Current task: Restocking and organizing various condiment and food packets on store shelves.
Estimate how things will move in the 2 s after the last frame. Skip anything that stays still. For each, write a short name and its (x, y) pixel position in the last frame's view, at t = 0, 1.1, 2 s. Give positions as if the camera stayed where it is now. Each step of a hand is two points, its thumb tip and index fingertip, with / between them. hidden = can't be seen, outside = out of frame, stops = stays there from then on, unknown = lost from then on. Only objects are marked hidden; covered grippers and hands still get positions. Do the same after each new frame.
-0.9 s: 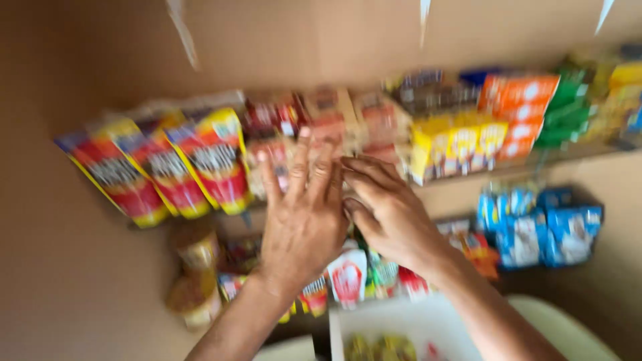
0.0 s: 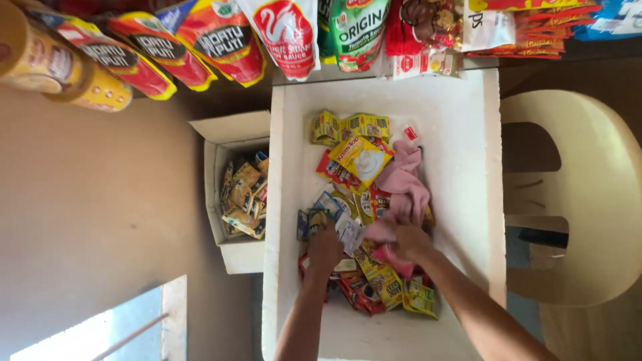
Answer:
pink cloth: (403, 191) (414, 218) (412, 224)
pink food packet: (396, 262) (343, 220) (345, 183)
white printed sachet: (348, 232) (327, 169) (327, 169)
left hand: (339, 240)/(335, 225) (357, 232)/(342, 222) (362, 230)/(346, 215)
right hand: (389, 243)/(386, 215) (414, 247)/(409, 235) (399, 212)/(397, 194)

